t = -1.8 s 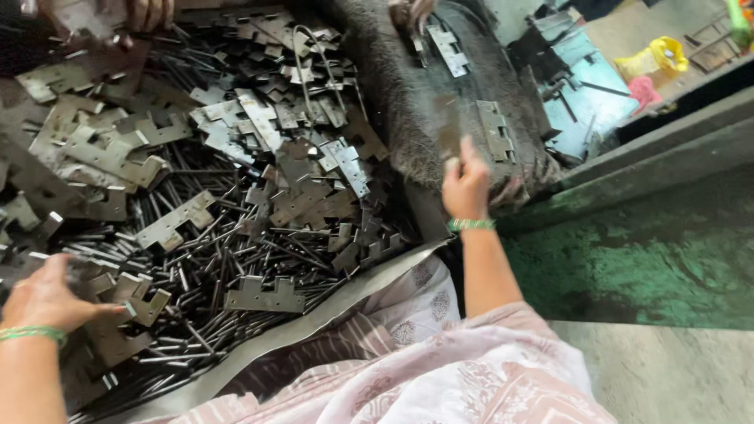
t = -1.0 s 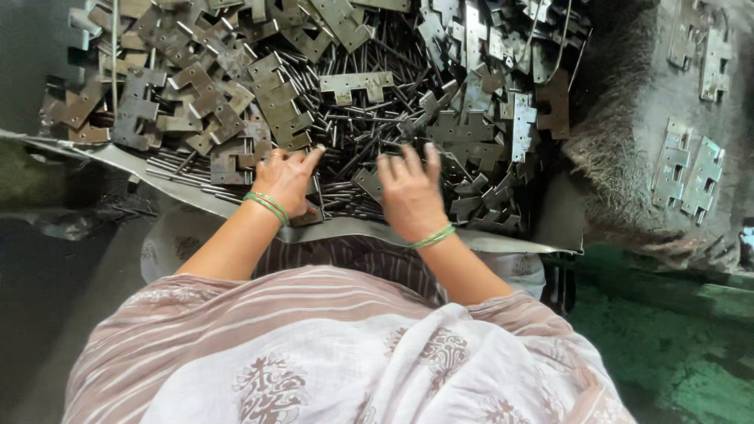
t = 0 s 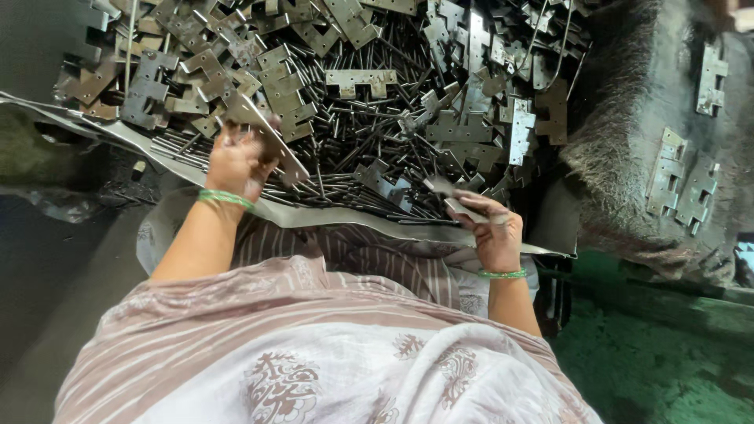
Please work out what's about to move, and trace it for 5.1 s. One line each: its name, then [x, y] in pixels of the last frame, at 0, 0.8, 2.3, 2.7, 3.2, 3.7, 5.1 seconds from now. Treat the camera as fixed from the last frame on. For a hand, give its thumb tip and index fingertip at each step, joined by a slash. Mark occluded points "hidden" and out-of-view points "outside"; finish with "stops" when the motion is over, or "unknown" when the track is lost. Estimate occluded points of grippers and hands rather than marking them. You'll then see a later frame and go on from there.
notched metal hinge leaf: [266, 135] [314, 108] hidden hidden hidden hidden hidden
notched metal hinge leaf: [459, 203] [443, 192] hidden hidden hidden hidden hidden
notched metal hinge leaf: hidden hidden [264, 99] [227, 103] [323, 143] [331, 154] [645, 185]
notched metal hinge leaf: [386, 186] [386, 186] [390, 198] [362, 175] [370, 179] [465, 210] [622, 190]
left hand: [259, 132]/[247, 113] [327, 122]/[331, 121] [279, 125]/[270, 74] [237, 84]/[243, 70] [340, 147]/[340, 142] [350, 149]/[352, 143] [187, 153]/[163, 111]
right hand: [479, 205]/[464, 204] [449, 214]/[457, 192] [392, 213]/[394, 182] [374, 197]/[380, 182] [393, 195]/[391, 180] [482, 208]/[483, 204] [603, 208]/[646, 194]

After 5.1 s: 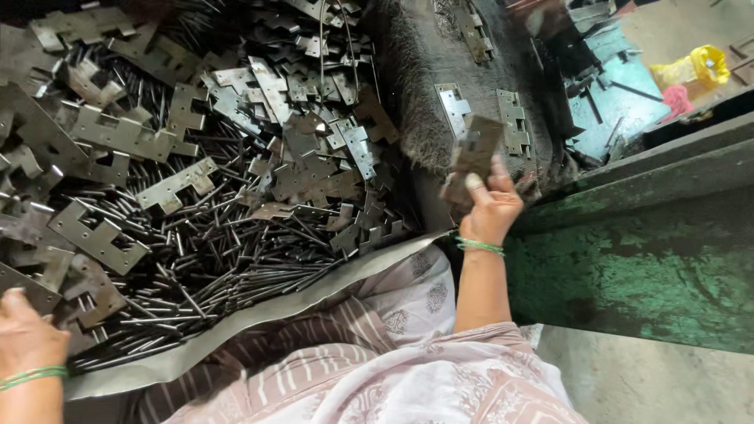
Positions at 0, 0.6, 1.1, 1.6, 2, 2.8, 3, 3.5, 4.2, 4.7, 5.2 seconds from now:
notched metal hinge leaf: [477, 153] [489, 105] [511, 131] [511, 131] hidden hidden hidden hidden hidden hidden hidden
notched metal hinge leaf: [464, 165] [489, 110] [519, 132] [519, 132] hidden hidden hidden hidden hidden hidden hidden
notched metal hinge leaf: [26, 290] [144, 295] [191, 249] [201, 329] [154, 281] [165, 287] [281, 235] [496, 107] [436, 165] [436, 165] hidden
notched metal hinge leaf: hidden hidden hidden hidden [317, 227] [171, 279] [272, 240] [497, 111] [439, 167] [439, 167] hidden
notched metal hinge leaf: hidden hidden hidden hidden hidden hidden hidden [158, 278] [74, 299] [177, 288] outside
notched metal hinge leaf: hidden hidden hidden hidden hidden hidden hidden hidden [320, 205] [370, 211] [217, 309]
left hand: [67, 324]/[13, 299] [93, 304]/[92, 293] [181, 283]/[195, 246] [146, 330]/[168, 300] [175, 256]/[174, 254] [246, 267]/[243, 245] [158, 289]/[152, 256] [156, 299]/[165, 274] [188, 261]/[198, 239] [224, 267]/[229, 252] [208, 264]/[250, 254]
right hand: [469, 179]/[493, 153] [502, 121]/[502, 95] [377, 219]/[373, 189] [329, 237]/[327, 233] [344, 213]/[332, 200] [270, 270]/[249, 236] [333, 228]/[320, 201] [488, 128]/[499, 93] [354, 203]/[353, 195] [390, 230]/[385, 208] [279, 288]/[238, 284]

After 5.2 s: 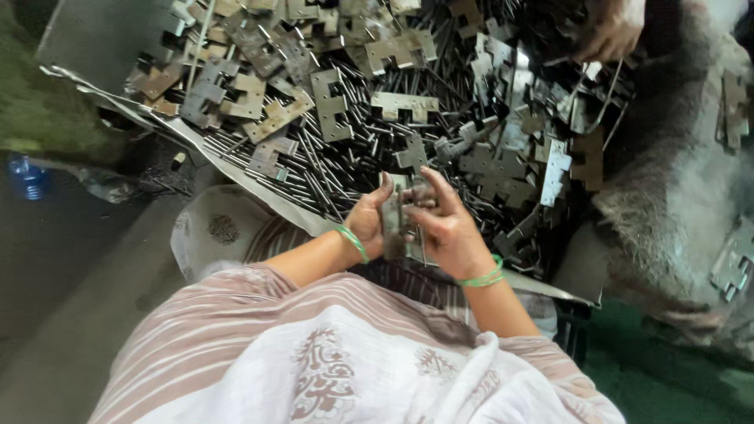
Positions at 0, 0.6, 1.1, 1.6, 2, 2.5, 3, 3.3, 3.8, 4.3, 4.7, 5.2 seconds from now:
notched metal hinge leaf: [394, 218] [644, 190] [744, 216] [716, 222] [716, 222] [716, 222] hidden hidden hidden hidden hidden hidden
notched metal hinge leaf: [411, 216] [587, 193] [720, 221] [702, 225] [702, 225] hidden hidden hidden hidden hidden hidden hidden
notched metal hinge leaf: [280, 114] [280, 114] [318, 112] [274, 79] [364, 189] [375, 197] [354, 152] [418, 167] outside [699, 220] stops
notched metal hinge leaf: [412, 153] [412, 153] [412, 153] [416, 157] [465, 185] [499, 216] [470, 191] [424, 170] [752, 205] [705, 224] stops
notched metal hinge leaf: hidden hidden hidden [315, 170] [315, 170] [315, 170] [315, 170] [315, 170] [333, 140] [355, 103] [398, 162] [391, 121]
notched metal hinge leaf: hidden hidden hidden hidden hidden hidden hidden hidden hidden [471, 212] [525, 211] [524, 213]
left hand: [386, 174]/[418, 188] [291, 135]/[270, 95] [293, 130]/[289, 115] [266, 81]/[268, 62] [371, 190]/[374, 184] [373, 203]/[379, 196] [356, 135]/[371, 131] [413, 191]/[414, 173] [333, 170]/[347, 168] [313, 67]/[326, 62] [410, 162]/[416, 144] [405, 134]/[410, 129]
right hand: [430, 232]/[411, 207] [576, 218]/[587, 186] [650, 210]/[685, 181] [417, 177]/[433, 144] [460, 203]/[469, 179] [501, 218]/[504, 201] [463, 199]/[470, 169] [421, 216]/[426, 175] [699, 224]/[751, 199] [483, 220]/[480, 207] [548, 229]/[538, 221] [525, 227]/[537, 206]

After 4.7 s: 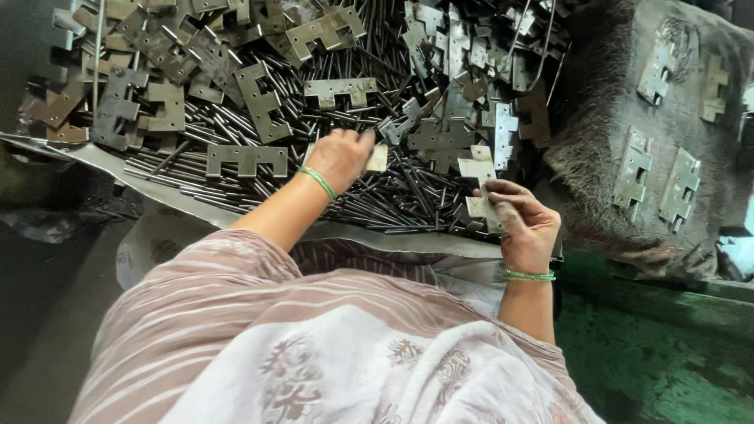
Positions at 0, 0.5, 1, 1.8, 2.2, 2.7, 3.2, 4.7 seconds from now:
notched metal hinge leaf: [348, 157] [329, 117] [396, 187] [672, 174] hidden hidden hidden hidden
notched metal hinge leaf: [481, 186] [481, 187] [386, 190] [676, 178] hidden hidden hidden hidden
notched metal hinge leaf: [247, 158] [247, 158] [247, 158] [326, 139] [361, 122] [297, 118] [417, 170] [635, 156]
notched metal hinge leaf: hidden hidden hidden [451, 140] [460, 146] [503, 160] [420, 174] [642, 158]
notched metal hinge leaf: [263, 102] [263, 102] [263, 102] [263, 102] [263, 102] [263, 102] [263, 102] [308, 127]
left hand: [361, 154]/[364, 135] [349, 127]/[352, 121] [384, 179]/[383, 168] [306, 136]/[316, 136] [348, 129]/[361, 115] [319, 99]/[320, 96] [357, 139]/[347, 122] [321, 130]/[323, 124]
right hand: [501, 202]/[491, 195] [482, 202]/[491, 179] [413, 204]/[414, 169] [498, 149]/[487, 117] [463, 158]/[456, 144] [508, 147]/[510, 134] [430, 188]/[426, 152] [423, 138]/[415, 133]

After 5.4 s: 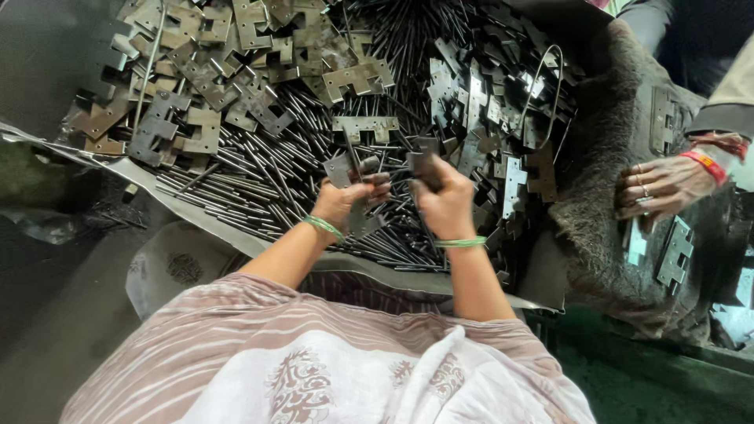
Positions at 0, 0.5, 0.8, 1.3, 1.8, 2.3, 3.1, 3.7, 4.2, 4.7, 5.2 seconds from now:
notched metal hinge leaf: [351, 191] [445, 178] [685, 216] [647, 218] [647, 218] [647, 218] [647, 218] [647, 218] hidden hidden hidden
notched metal hinge leaf: [425, 165] [444, 177] [684, 219] [654, 221] [654, 221] [654, 221] [654, 221] [654, 221] hidden hidden hidden
notched metal hinge leaf: hidden hidden hidden [328, 171] [206, 124] [319, 155] [318, 177] [526, 185] hidden hidden hidden
notched metal hinge leaf: hidden hidden hidden hidden hidden [480, 197] [436, 193] [523, 198] hidden hidden hidden
left hand: [365, 183]/[369, 163] [298, 151]/[284, 115] [252, 136]/[250, 112] [309, 183]/[314, 164] [236, 164]/[231, 116] [323, 157]/[331, 156] [323, 148]/[342, 151] [341, 166]/[354, 161] [80, 125]/[37, 133] [120, 89]/[74, 72] [186, 55]/[137, 30]
right hand: [415, 182]/[422, 151] [455, 190]/[448, 158] [647, 220]/[681, 200] [434, 168]/[435, 139] [376, 145]/[372, 117] [495, 194]/[485, 188] [433, 202]/[448, 168] [529, 222]/[524, 196] [627, 177]/[649, 160] [534, 226]/[549, 208] [444, 211]/[447, 194]

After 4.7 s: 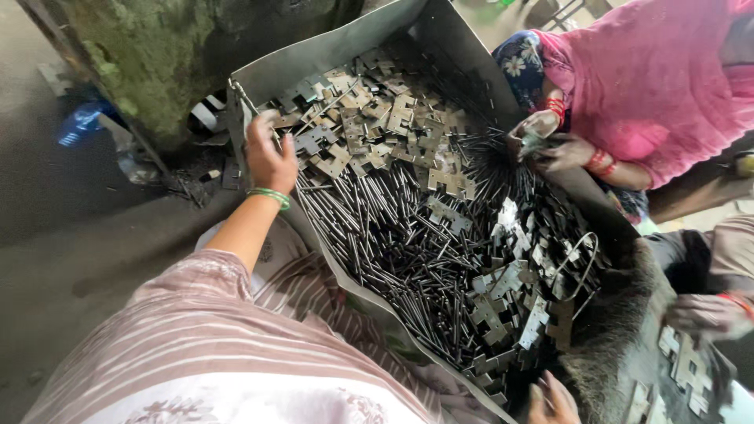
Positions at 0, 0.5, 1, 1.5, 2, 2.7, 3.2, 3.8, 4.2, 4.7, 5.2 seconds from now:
bent metal strip: hidden hidden [349, 149] [490, 192] [459, 169] [426, 193] [465, 216] [468, 222] [470, 225] [472, 230] hidden
left hand: [288, 138]/[272, 116] [325, 134]/[305, 106] [362, 134]/[344, 133] [447, 247]/[454, 243] [402, 251]/[398, 227] [370, 212]/[354, 153] [412, 225]/[420, 165] [469, 335]/[505, 295] [374, 258]/[379, 217] [410, 216]/[411, 168] [458, 348]/[488, 321]
right hand: [545, 400]/[564, 388] [473, 347]/[481, 333] [470, 349]/[472, 338] [464, 263]/[447, 231] [435, 226]/[433, 191] [370, 197]/[362, 167] [407, 213]/[410, 180] [471, 331]/[495, 303] [392, 273]/[384, 229] [412, 227]/[421, 194] [458, 356]/[478, 336]

